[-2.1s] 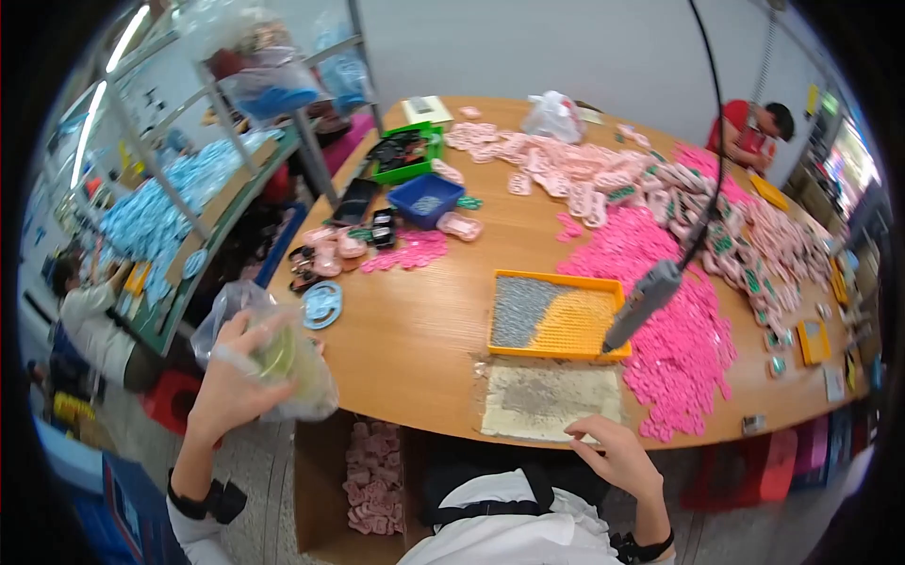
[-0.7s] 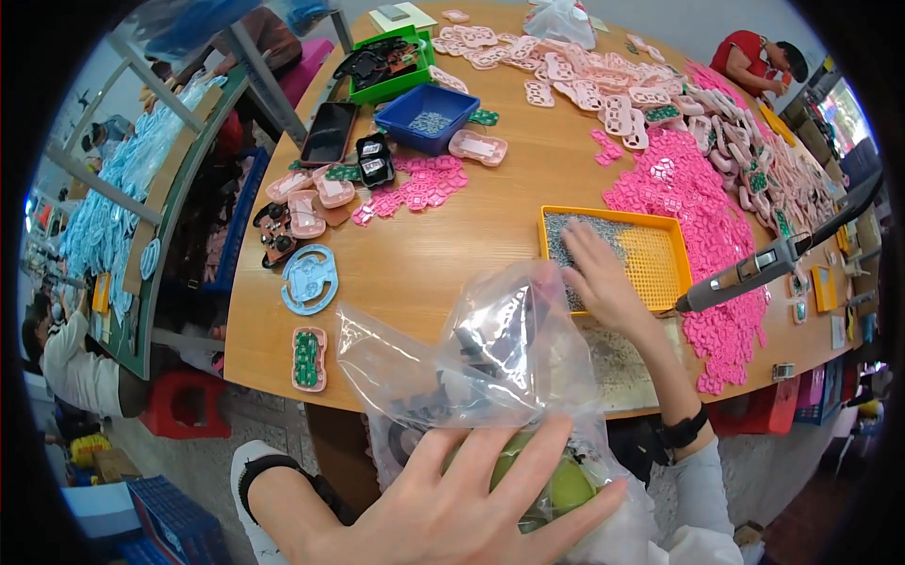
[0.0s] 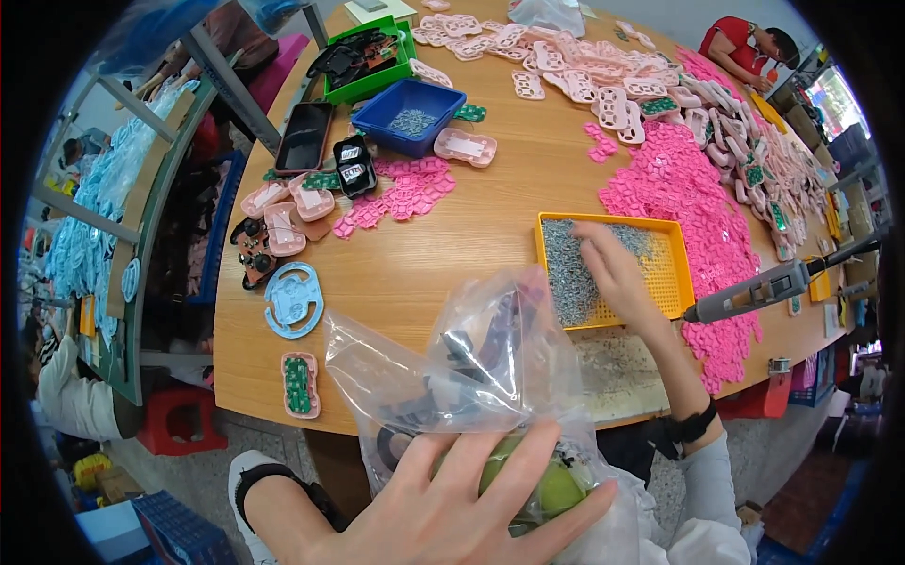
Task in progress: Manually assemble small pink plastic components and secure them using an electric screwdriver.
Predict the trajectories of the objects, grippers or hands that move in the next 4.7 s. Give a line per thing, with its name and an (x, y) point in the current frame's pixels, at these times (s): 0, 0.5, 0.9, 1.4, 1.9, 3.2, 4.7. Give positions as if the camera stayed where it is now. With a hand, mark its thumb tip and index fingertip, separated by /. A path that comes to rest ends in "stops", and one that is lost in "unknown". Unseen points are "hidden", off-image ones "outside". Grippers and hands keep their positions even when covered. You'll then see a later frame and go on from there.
green cup in clear plastic bag: (509, 459) (508, 456) (501, 449) (513, 450) (508, 460) (212, 359) (203, 360)
left hand: (535, 526)/(609, 480) (503, 500)/(607, 484) (505, 497)/(602, 474) (526, 497)/(608, 474) (537, 534)/(613, 478) (218, 364)/(188, 317) (649, 311)/(646, 299)
right hand: (575, 261)/(569, 233) (610, 266)/(616, 258) (587, 312)/(592, 303) (575, 274)/(577, 264) (572, 261)/(578, 239) (576, 309)/(579, 303) (662, 350)/(661, 334)

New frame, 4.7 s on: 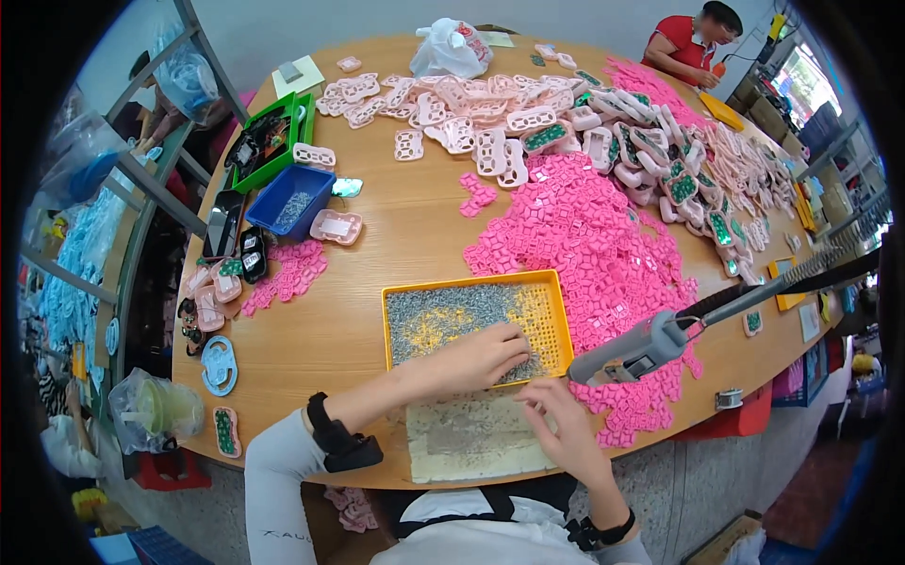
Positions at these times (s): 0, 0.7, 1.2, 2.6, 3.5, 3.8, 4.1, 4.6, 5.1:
yellow tray of screws: (477, 332) (477, 332) (477, 332) (477, 332) (477, 330) (469, 333) (356, 366) (377, 423) (450, 426)
left hand: (519, 370)/(520, 356) (489, 343)/(470, 301) (482, 395)/(487, 352) (512, 361)/(538, 317) (396, 332)/(380, 350) (381, 336)/(375, 350) (274, 391)/(272, 409) (284, 449)/(284, 456) (356, 432)/(347, 447)
right hand: (528, 410)/(522, 396) (528, 428)/(523, 413) (546, 437)/(541, 426) (549, 436)/(542, 424) (523, 389)/(546, 345) (565, 380)/(587, 337) (561, 368)/(597, 330) (456, 405)/(464, 394) (547, 423)/(551, 420)

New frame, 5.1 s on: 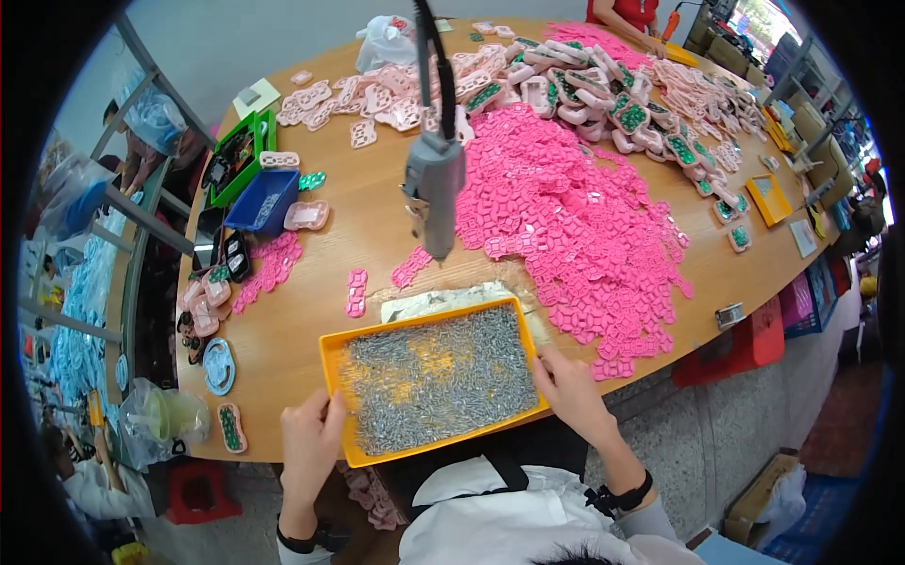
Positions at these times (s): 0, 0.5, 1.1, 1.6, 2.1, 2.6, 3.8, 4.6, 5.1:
yellow tray of screws: (433, 380) (427, 388) (422, 414) (426, 409) (431, 412) (362, 406) (306, 388) (335, 349) (395, 299)
gray hanging electric screwdriver: (434, 188) (434, 188) (434, 188) (434, 188) (434, 188) (434, 188) (434, 188) (481, 119) (308, 218)
left hand: (338, 397)/(334, 416) (335, 403)/(333, 426) (329, 430)/(326, 452) (325, 427)/(320, 450) (320, 430)/(316, 454) (287, 447)/(288, 470) (286, 464)/(302, 475) (360, 443)/(350, 443) (482, 339)/(472, 346)
right hand: (535, 365)/(539, 362) (536, 366)/(540, 367) (532, 392)/(540, 394) (534, 386)/(538, 385) (531, 385)/(538, 386) (448, 368)/(459, 365) (371, 300)/(359, 268) (448, 236)/(475, 163) (546, 279)/(546, 242)

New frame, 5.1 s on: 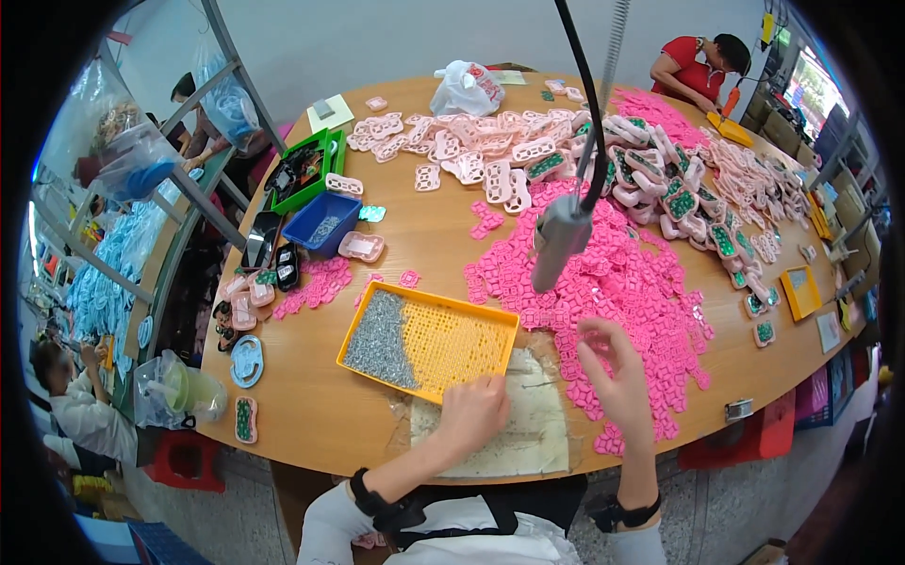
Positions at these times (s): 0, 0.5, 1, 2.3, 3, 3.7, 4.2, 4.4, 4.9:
yellow tray of screws: (428, 343) (420, 378) (439, 335) stops
left hand: (500, 395)/(489, 400) (507, 413)/(496, 415) (534, 341)/(522, 342) (368, 447)/(355, 413) (371, 439)/(353, 409) (356, 443)/(349, 414) (344, 324)/(343, 312) (400, 254)/(400, 230) (439, 197)/(422, 180)
right hand: (569, 354)/(576, 320) (507, 388)/(508, 355) (546, 421)/(550, 398) (543, 425)/(548, 422) (535, 420)/(539, 410) (517, 438)/(514, 426) (590, 395)/(585, 381) (569, 273)/(569, 248) (485, 234)/(494, 214)

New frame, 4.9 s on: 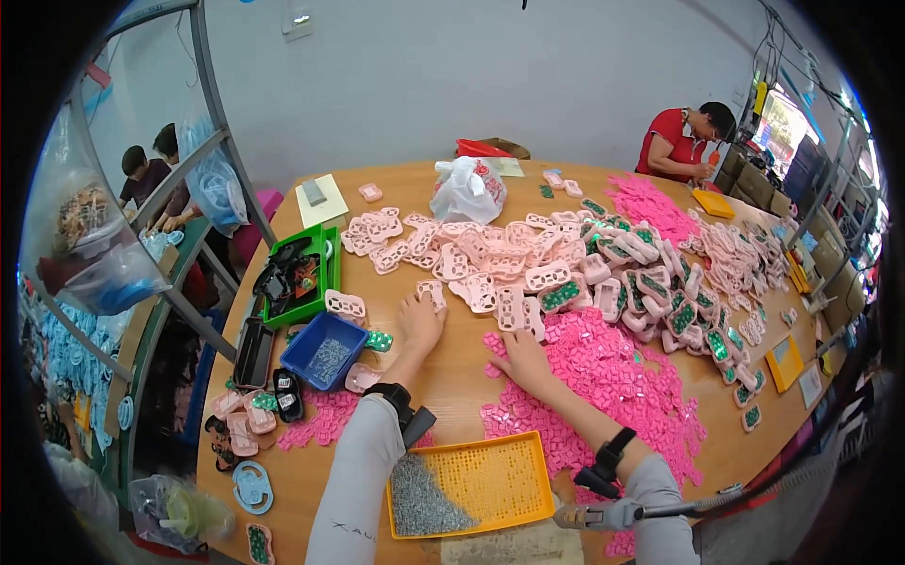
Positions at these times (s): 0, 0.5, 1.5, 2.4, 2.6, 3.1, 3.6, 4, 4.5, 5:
pale pink controller shell: (431, 294) (435, 342) (461, 394) (454, 409) stops
pale pink controller shell: (511, 308) (511, 308) (511, 308) (510, 311) (502, 314) (460, 379) (459, 384) (457, 375) (451, 430) (465, 554)
bright pink button strip: (495, 343) (488, 333) (459, 384) (458, 395) stops
bright pink button strip: (425, 431) (425, 431) (425, 431) (423, 427) (413, 428) (456, 369) (457, 384) (454, 376) (452, 428) (468, 553)
left hand: (440, 312)/(421, 293) (437, 361)/(434, 346) (455, 392)/(456, 381) (426, 433)/(417, 404) (418, 434)/(406, 411) (437, 377)/(441, 366) (448, 387)/(448, 368) (447, 382)/(435, 370) (440, 435)/(435, 434) outside/(455, 547)
right hand: (492, 359)/(500, 338) (489, 343)/(489, 328) (467, 370)/(472, 365) (512, 304)/(510, 284) (515, 307)/(506, 307) (478, 356)/(460, 361) (459, 372)/(444, 373) (468, 365)/(456, 363) (491, 384)/(483, 378) (511, 340)/(513, 305)

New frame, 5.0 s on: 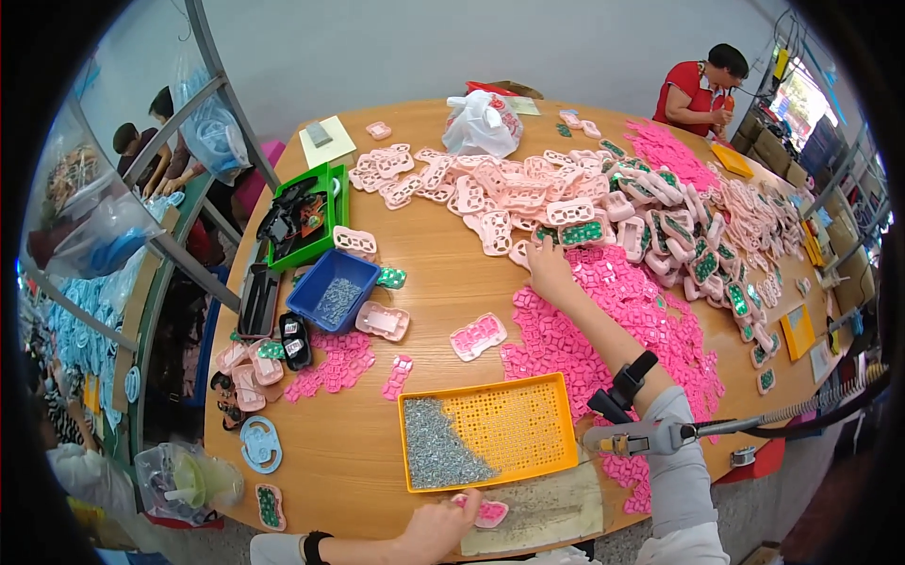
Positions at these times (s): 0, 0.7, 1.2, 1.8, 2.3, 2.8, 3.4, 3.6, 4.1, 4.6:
pale pink controller shell: (527, 256) (526, 248) (473, 330) (468, 300) (467, 307) (460, 324) (458, 336) (457, 341) (410, 369) (401, 379)
bright pink button strip: (397, 376) (394, 373) (394, 361) (437, 296) (463, 307) (459, 321) (457, 331) (456, 335) (412, 369) (402, 380)
left hand: (471, 531)/(470, 502) (392, 381)/(379, 369) (396, 372)/(388, 359) (453, 301)/(461, 279) (436, 300)/(454, 296) (444, 329)/(434, 298) (431, 330)/(427, 308) (428, 332)/(427, 309) (382, 385)/(396, 366) (345, 371)/(343, 355)
right hand: (527, 280)/(530, 243) (547, 236)/(546, 231) (488, 312)/(476, 293) (491, 285)/(483, 277) (486, 298)/(485, 288) (480, 322)/(472, 305) (481, 321)/(471, 311) (481, 323)/(470, 312) (519, 281)/(523, 265) (531, 255)/(526, 247)

